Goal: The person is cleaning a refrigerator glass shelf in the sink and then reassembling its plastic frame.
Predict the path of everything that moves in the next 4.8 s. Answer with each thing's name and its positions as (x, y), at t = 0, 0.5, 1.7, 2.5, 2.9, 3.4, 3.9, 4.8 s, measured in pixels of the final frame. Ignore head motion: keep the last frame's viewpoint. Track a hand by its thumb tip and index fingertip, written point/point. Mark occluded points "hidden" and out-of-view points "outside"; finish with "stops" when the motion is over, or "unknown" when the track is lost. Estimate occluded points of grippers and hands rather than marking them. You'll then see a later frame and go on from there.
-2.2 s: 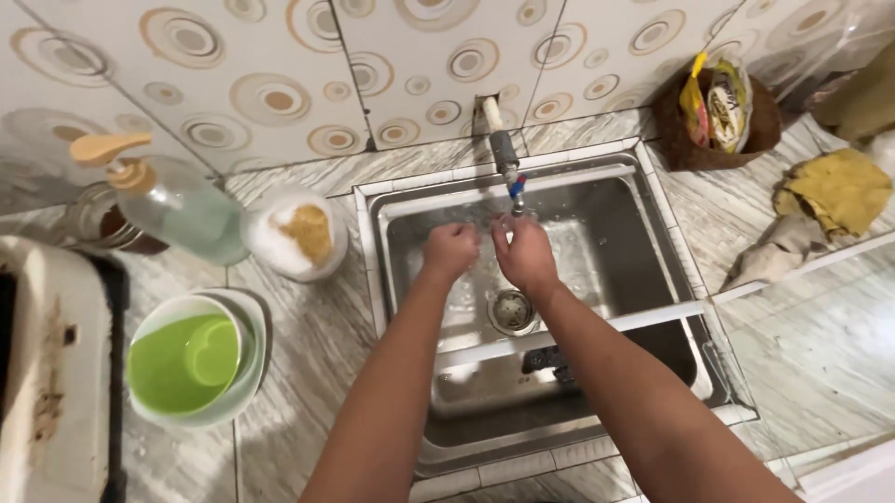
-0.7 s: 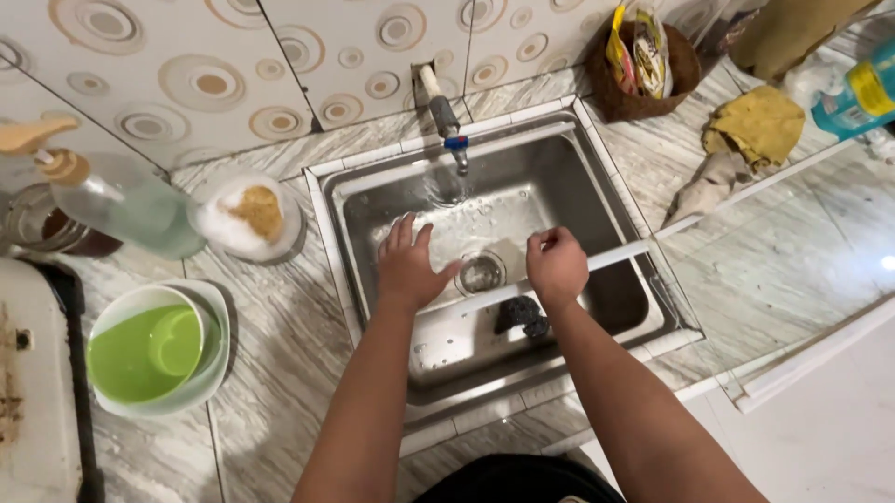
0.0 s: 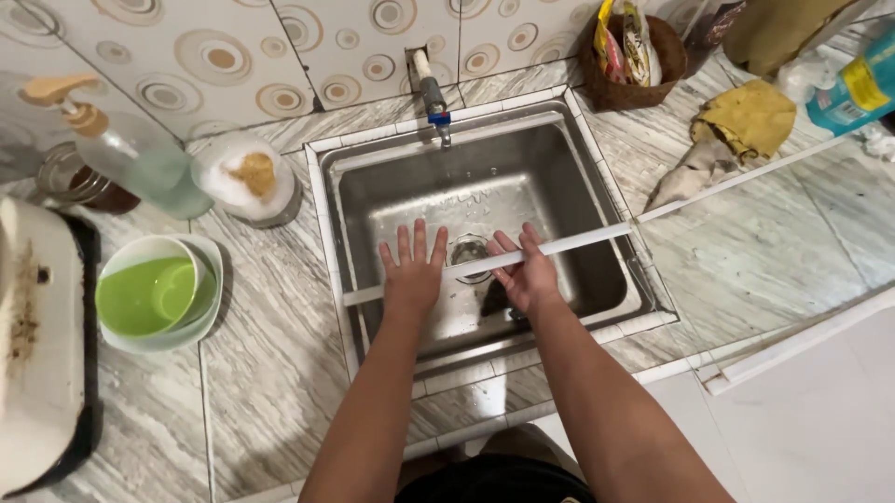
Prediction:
clear glass shelf with white trim: (468, 200) (491, 211) (510, 296) (501, 345) (547, 331) (791, 392) outside outside
left hand: (430, 263)/(441, 227) (429, 273)/(447, 234) (438, 326)/(460, 286) (434, 349)/(444, 324) (517, 374)/(504, 317) (748, 371)/(709, 323) outside outside
right hand: (527, 238)/(526, 224) (536, 242)/(531, 225) (597, 234)/(572, 242) (602, 275)/(567, 277) (642, 306)/(603, 299) (842, 415)/(817, 403) outside outside

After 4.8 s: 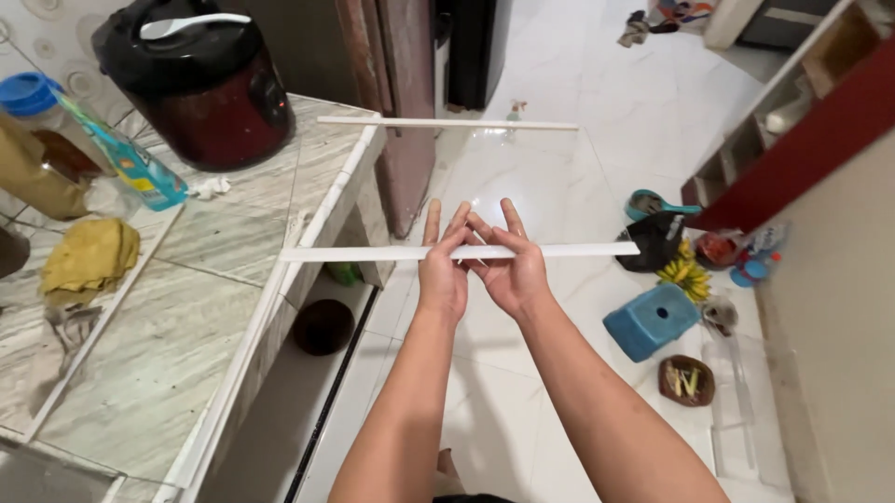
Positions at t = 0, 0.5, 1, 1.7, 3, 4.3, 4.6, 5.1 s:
clear glass shelf with white trim: (454, 186) (357, 196) (252, 251) (182, 264) (130, 280) (113, 329) (162, 327) (203, 302)
speckled glass shelf with white trim: (168, 349) (168, 349) (168, 349) (224, 275) (204, 282) (302, 249) (379, 234) (419, 263)
speckled glass shelf with white trim: (175, 354) (175, 354) (175, 354) (234, 279) (213, 286) (312, 261) (385, 248) (425, 275)
left hand: (461, 233)/(439, 200) (369, 239)/(347, 224) (265, 299)/(260, 285) (200, 309)/(193, 301) (164, 313)/(160, 306) (141, 356)/(134, 341) (176, 335)/(172, 320) (226, 314)/(222, 306)
right hand: (498, 229)/(507, 203) (414, 224)/(408, 201) (327, 250)/(311, 233) (305, 272)/(306, 291) (279, 278)/(284, 288) (370, 246)/(357, 231) (429, 237)/(419, 220) (479, 253)/(472, 239)

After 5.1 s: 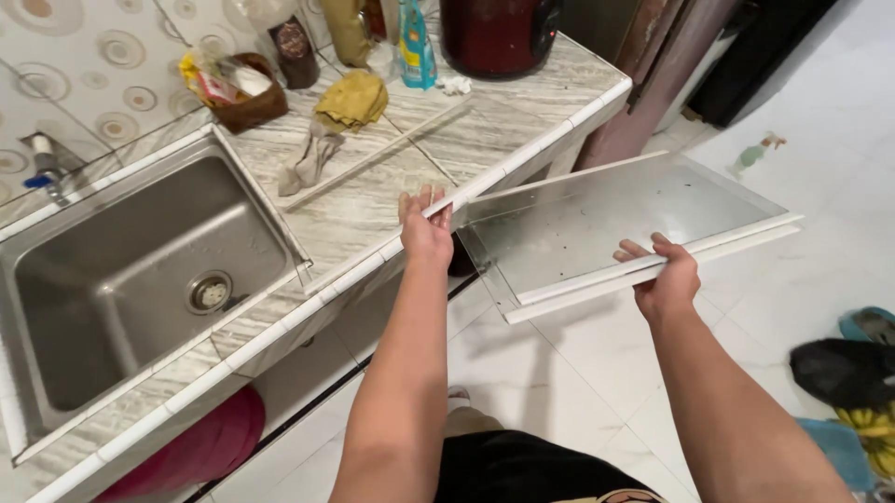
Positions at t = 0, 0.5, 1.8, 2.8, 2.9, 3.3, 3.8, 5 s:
clear glass shelf with white trim: (406, 179) (399, 175) (250, 233) stops
speckled glass shelf with white trim: (615, 224) (606, 229) (632, 219) (487, 204) (439, 219) (208, 354) (21, 443) outside
speckled glass shelf with white trim: (615, 238) (606, 242) (627, 231) (488, 218) (442, 234) (219, 371) (42, 454) outside
left hand: (408, 200)/(405, 193) (410, 190)/(402, 184) (507, 220)/(507, 210) (373, 283)/(363, 257) (329, 319)/(318, 293) outside/(101, 489) outside outside
right hand: (660, 247)/(655, 232) (651, 250)/(646, 237) (673, 245)/(667, 232) (542, 219)/(537, 216) (493, 232)/(491, 226) (273, 343)/(282, 321) (80, 407)/(109, 394) outside/(9, 498)

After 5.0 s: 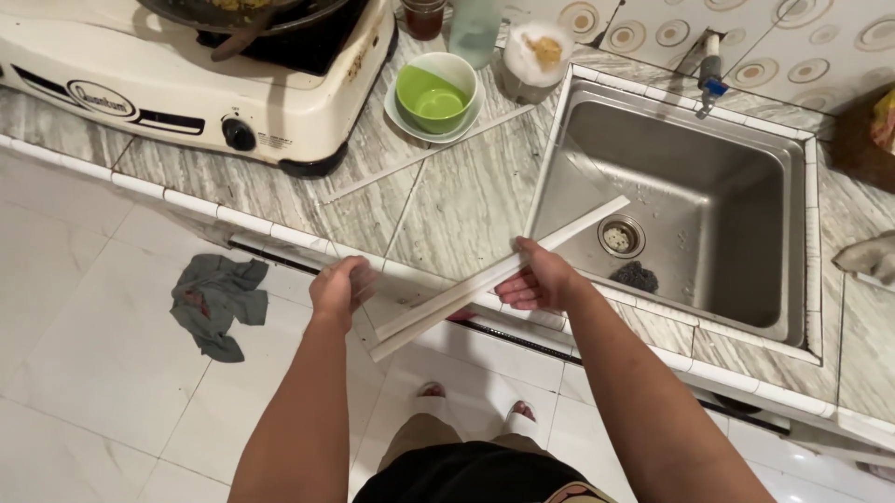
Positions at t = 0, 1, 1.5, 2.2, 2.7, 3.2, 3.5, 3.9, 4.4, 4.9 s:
speckled glass shelf with white trim: (468, 212) (467, 206) (470, 200) (459, 204) (472, 217) (476, 214) (468, 202) (466, 204) (474, 209) (566, 227)
left hand: (358, 260)/(357, 259) (370, 243)/(328, 250) (370, 281)/(337, 323) (344, 266)/(323, 282) (353, 261)/(329, 271) (349, 235)/(312, 236) (318, 204)/(289, 217) (337, 217)/(305, 220) (335, 209)/(312, 237) (407, 227)/(406, 237)
right hand: (516, 238)/(501, 281) (598, 193)/(619, 190) (577, 186)/(590, 188) (569, 197)/(589, 214) (591, 238)/(595, 245) (596, 248)/(609, 266) (579, 253)/(591, 284) (573, 259)/(586, 277) (589, 251)/(602, 275) (682, 271)/(697, 304)

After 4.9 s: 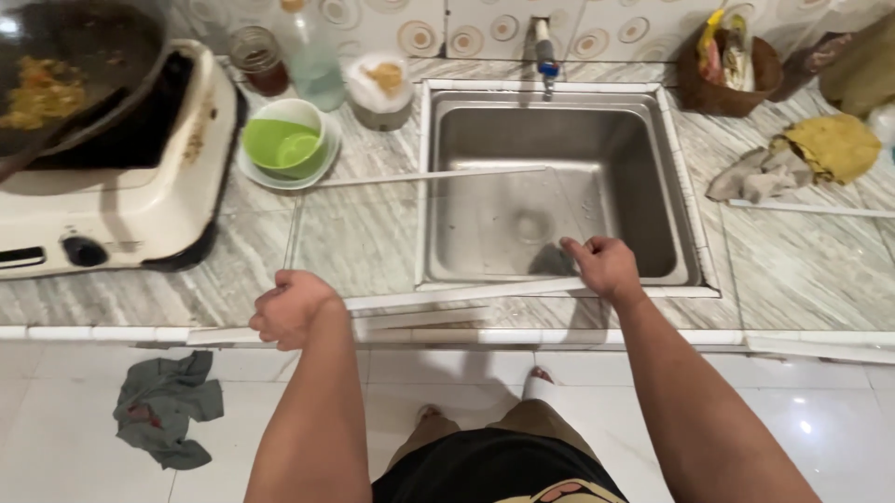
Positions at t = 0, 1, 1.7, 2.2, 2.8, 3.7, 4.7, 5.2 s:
speckled glass shelf with white trim: (441, 235) (573, 162) (567, 142) (569, 148) (568, 142) (567, 138) (552, 141) (555, 145)
left hand: (281, 284)/(287, 294) (443, 185)/(435, 196) (444, 164)/(428, 179) (461, 172)/(443, 181) (461, 169)/(445, 182) (501, 186)/(448, 155) (496, 235)/(446, 191) (493, 209)/(447, 178)
right hand: (563, 242)/(587, 268) (688, 185)/(704, 213) (678, 171)/(690, 185) (674, 171)/(677, 194) (610, 173)/(632, 199) (585, 189)/(574, 194) (577, 189)/(567, 194) (581, 190)/(564, 206)

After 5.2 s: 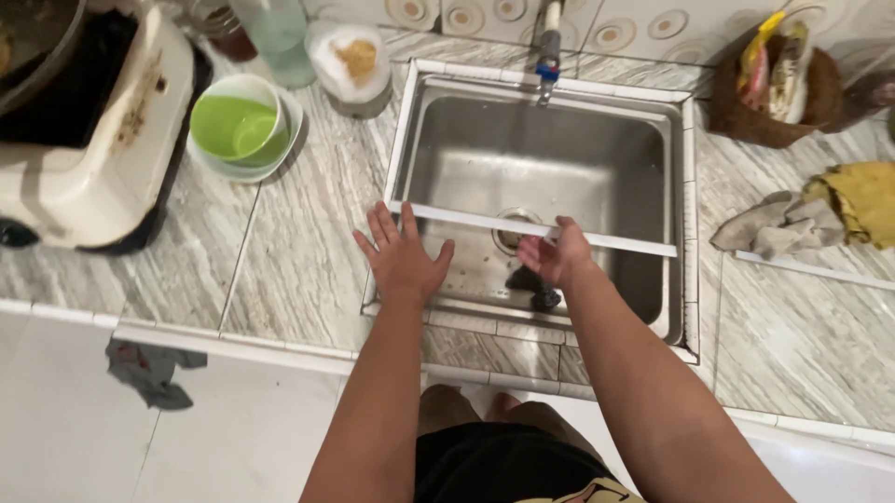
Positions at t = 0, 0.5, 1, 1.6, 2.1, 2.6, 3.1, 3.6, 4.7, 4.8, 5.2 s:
clear glass shelf with white trim: (811, 349) (811, 349) (811, 349) (811, 349) (811, 349) (811, 349) (849, 336) outside (877, 314) stops
speckled glass shelf with white trim: (538, 161) (541, 177) (537, 169) (555, 150) stops
left hand: (449, 243)/(401, 202) (446, 241)/(410, 203) (449, 235)/(412, 194) (489, 151)/(475, 146) (590, 137)/(581, 144) (729, 287)/(739, 263) (747, 310)/(753, 269) (759, 299)/(760, 262) (573, 77)/(538, 71) (572, 81)/(545, 79) (564, 86)/(539, 93)
right hand: (559, 219)/(540, 231) (571, 243)/(564, 241) (581, 224)/(559, 267) (574, 178)/(565, 188) (672, 146)/(660, 154) (864, 365)/outside (838, 400)/(844, 416) (894, 378)/outside (585, 120)/(579, 123) (578, 116)/(571, 122) (550, 118)/(539, 124)

